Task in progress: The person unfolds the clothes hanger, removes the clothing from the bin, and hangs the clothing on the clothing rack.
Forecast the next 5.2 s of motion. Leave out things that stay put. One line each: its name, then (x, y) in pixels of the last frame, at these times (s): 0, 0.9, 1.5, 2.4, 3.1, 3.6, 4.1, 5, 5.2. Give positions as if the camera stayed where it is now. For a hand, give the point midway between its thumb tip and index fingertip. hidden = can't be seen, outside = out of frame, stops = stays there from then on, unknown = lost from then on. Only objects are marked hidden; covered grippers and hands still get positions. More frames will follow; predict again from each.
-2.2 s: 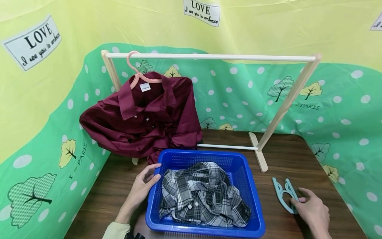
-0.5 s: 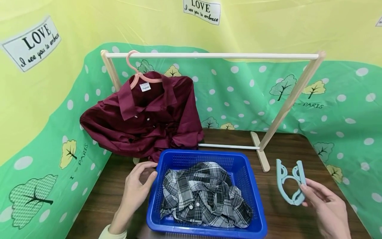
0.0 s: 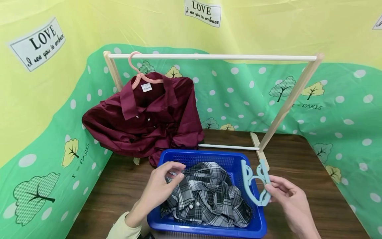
light blue folding hanger: (258, 195) (228, 197) (222, 199) (221, 201) (217, 187) (219, 179) (222, 172) (223, 163) (223, 163)
left hand: (190, 173) (216, 170) (216, 177) (219, 176) (197, 168) (190, 170) (191, 170) (194, 175) (194, 176)
right hand: (273, 182) (242, 183) (236, 184) (237, 180) (249, 176) (258, 176) (264, 175) stops

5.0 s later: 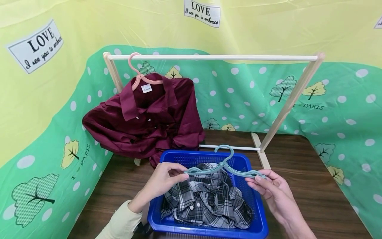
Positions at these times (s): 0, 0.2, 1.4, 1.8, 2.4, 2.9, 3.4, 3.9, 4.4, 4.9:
light blue folding hanger: (223, 164) (223, 164) (220, 166) (215, 169) (219, 169) (224, 166) (231, 162) (235, 159) (233, 159) (226, 160)
left hand: (194, 176) (195, 177) (199, 170) (210, 170) (197, 165) (177, 162) (172, 167) (175, 177) (178, 171) (197, 169)
right hand: (263, 176) (262, 176) (261, 177) (257, 179) (260, 177) (267, 176) (274, 175) (276, 173) (274, 173) (267, 174)

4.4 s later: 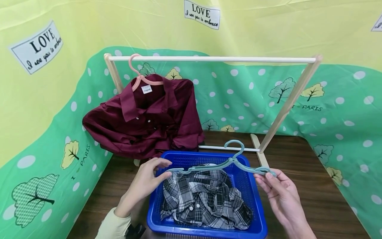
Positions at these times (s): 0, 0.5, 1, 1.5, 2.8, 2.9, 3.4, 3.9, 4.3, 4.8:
light blue folding hanger: (233, 159) (226, 161) (225, 165) (226, 167) (224, 172) (223, 171) (214, 164) (208, 155) stops
left hand: (177, 171) (197, 170) (198, 172) (199, 175) (196, 177) (195, 176) (187, 170) (183, 165) stops
right hand: (273, 173) (266, 175) (262, 175) (259, 178) (264, 170) (268, 169) (284, 169) (285, 172) (282, 175) (284, 171)

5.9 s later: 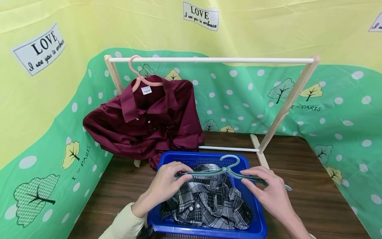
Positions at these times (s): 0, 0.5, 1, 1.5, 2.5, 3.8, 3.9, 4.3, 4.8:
light blue folding hanger: (226, 169) (229, 169) (249, 167) (271, 168) (271, 171) (252, 177) (248, 177) (234, 182) (219, 180)
left hand: (198, 176) (194, 169) (180, 159) (188, 171) (191, 183) (191, 172) (192, 172) (201, 176) (212, 182)
right hand: (248, 178) (251, 178) (270, 179) (291, 181) (291, 183) (273, 187) (270, 188) (256, 190) (243, 189)

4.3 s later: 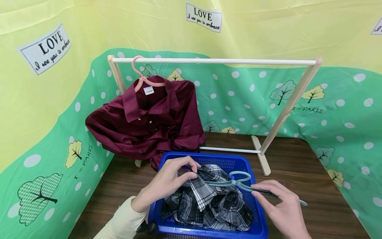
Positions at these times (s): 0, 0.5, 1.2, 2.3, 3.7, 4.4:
light blue folding hanger: (235, 183) (220, 180) (221, 178) (216, 172) (200, 151) (200, 151)
left hand: (202, 176) (214, 182) (221, 183) (217, 177) (202, 158) (201, 158)
right hand: (258, 191) (245, 190) (246, 188) (251, 189) (230, 206) (228, 207)

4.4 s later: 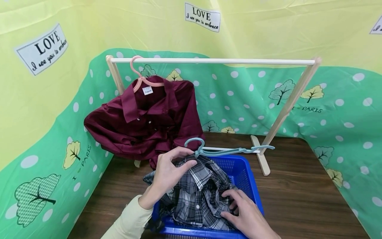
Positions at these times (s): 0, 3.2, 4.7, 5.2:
light blue folding hanger: (199, 151) (195, 155) stops
black and gray plaid shirt: (200, 194) (211, 197) stops
right hand: (227, 207) (283, 174) (271, 171) unknown

